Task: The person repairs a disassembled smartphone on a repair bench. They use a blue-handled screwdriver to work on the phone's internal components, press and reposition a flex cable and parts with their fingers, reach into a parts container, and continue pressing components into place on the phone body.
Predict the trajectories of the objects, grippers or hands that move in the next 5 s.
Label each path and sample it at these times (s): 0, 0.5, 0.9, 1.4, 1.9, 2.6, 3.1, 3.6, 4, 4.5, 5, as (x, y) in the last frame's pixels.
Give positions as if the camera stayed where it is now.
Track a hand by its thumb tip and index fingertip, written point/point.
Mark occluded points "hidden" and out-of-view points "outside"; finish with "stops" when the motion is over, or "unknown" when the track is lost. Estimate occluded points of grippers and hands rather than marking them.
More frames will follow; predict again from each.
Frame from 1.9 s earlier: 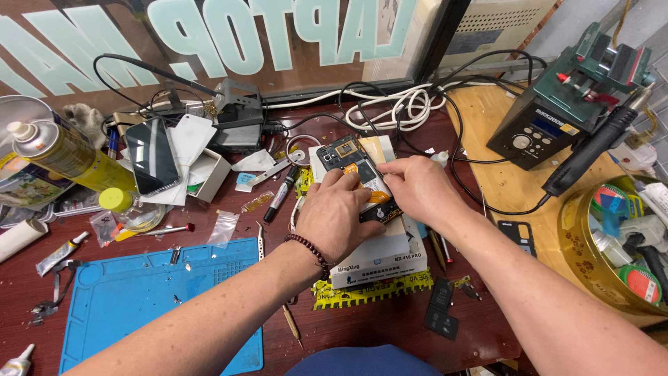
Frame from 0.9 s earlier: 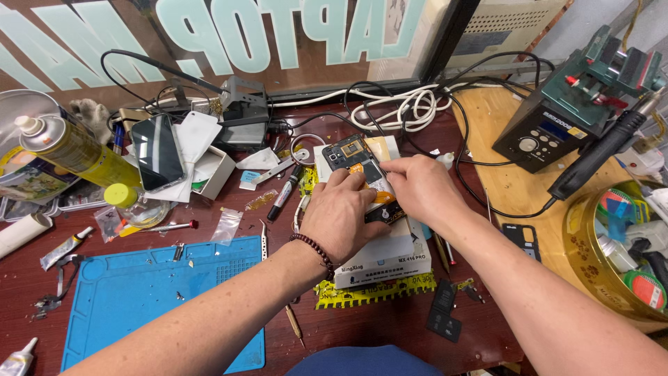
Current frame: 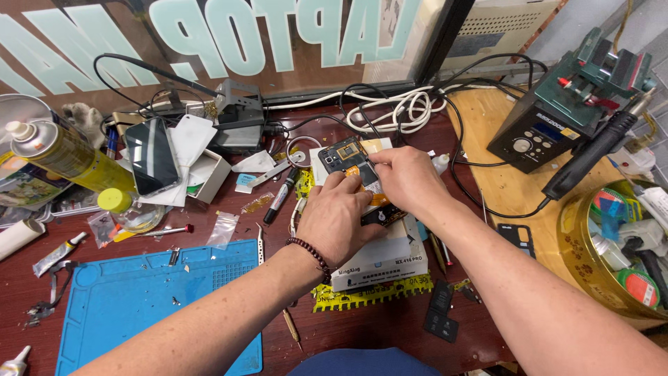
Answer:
right hand: (378, 167)/(372, 159) (409, 207)/(400, 197) (392, 185)/(384, 173) (390, 185)/(383, 174) (390, 185)/(384, 175) (388, 181)/(382, 170) (378, 167)/(372, 159) (374, 162)/(369, 154) (372, 161)/(368, 153) (365, 149)/(359, 144) (371, 158)/(366, 149)

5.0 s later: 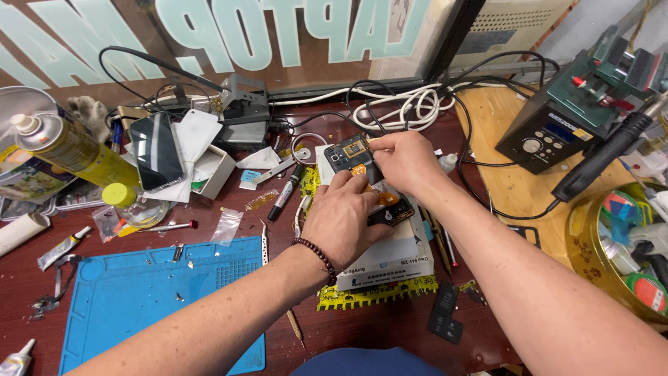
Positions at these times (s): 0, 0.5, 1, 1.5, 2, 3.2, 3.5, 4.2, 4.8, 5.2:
slim silver metal precision tool: hidden hidden (373, 127) (376, 127) (375, 126) (405, 148) (470, 203) hidden hidden hidden
right hand: (379, 157)/(373, 148) (387, 140)/(380, 134) (366, 137)/(373, 142) (368, 137)/(372, 140) (365, 136)/(369, 141) (368, 106)/(369, 132) (433, 171)/(426, 171) (423, 221)/(417, 205) (424, 221)/(416, 208) (414, 201)/(408, 193)

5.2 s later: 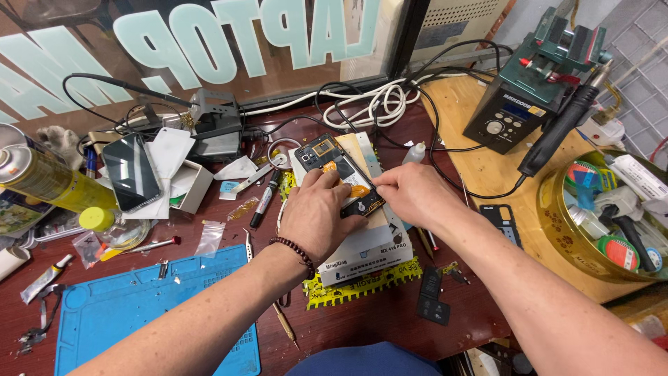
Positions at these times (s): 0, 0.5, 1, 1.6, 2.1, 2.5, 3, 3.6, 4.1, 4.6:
right hand: (381, 189)/(376, 182) (378, 188)/(370, 180) (361, 169)/(354, 161) (357, 166)/(353, 157) (352, 161)/(349, 154) (349, 159)/(346, 152) (348, 156)/(341, 150) (340, 150)/(336, 142) (344, 151)/(337, 143) (340, 144)/(335, 137)

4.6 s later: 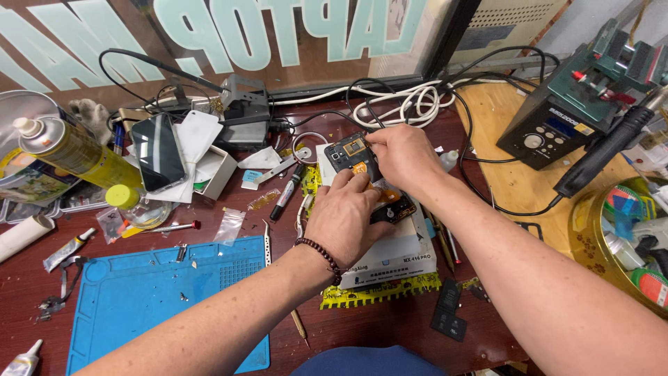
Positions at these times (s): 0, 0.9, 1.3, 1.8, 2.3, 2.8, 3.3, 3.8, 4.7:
disassembled black smartphone with orange flex cable: (369, 179) (371, 181) (376, 183) (369, 182) (372, 170) (345, 165) (357, 185) (358, 185) (368, 181)
slim silver metal precision tool: hidden (449, 186) (455, 235) (451, 247) (450, 237) (450, 257) (445, 232) (439, 207) (457, 227)
left hand: (388, 232)/(380, 201) (389, 232)/(377, 202) (391, 235)/(380, 202) (329, 143)/(335, 147) (320, 138)/(329, 145) (287, 168)/(302, 168) (309, 218)/(324, 213) (315, 169)/(321, 176) (376, 196)/(379, 197)
right hand: (375, 146)/(370, 138) (420, 185)/(415, 184) (427, 198)/(420, 204) (417, 212)/(417, 210) (427, 193)/(425, 193) (429, 216)/(431, 217) (452, 190)/(443, 194) (414, 196)/(415, 195) (443, 177)/(436, 169)

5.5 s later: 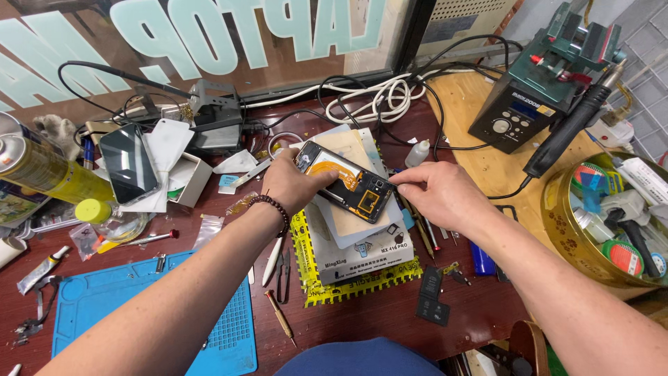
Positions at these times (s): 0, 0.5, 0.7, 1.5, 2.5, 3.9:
right hand: (403, 190)/(395, 182) (397, 185)/(387, 179) (400, 190)/(391, 181) (393, 181)/(385, 176) (386, 180)/(377, 173) (376, 174)/(367, 168)

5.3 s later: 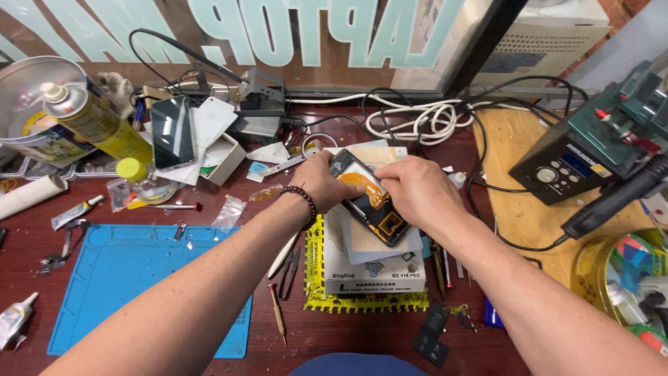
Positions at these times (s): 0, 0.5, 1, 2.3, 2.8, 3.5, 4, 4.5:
right hand: (380, 177)/(373, 170) (368, 170)/(359, 162) (368, 170)/(362, 162) (368, 147)/(362, 138) (368, 126)/(384, 145) (430, 191)/(417, 182) (435, 224)/(425, 213) (434, 221)/(425, 211)

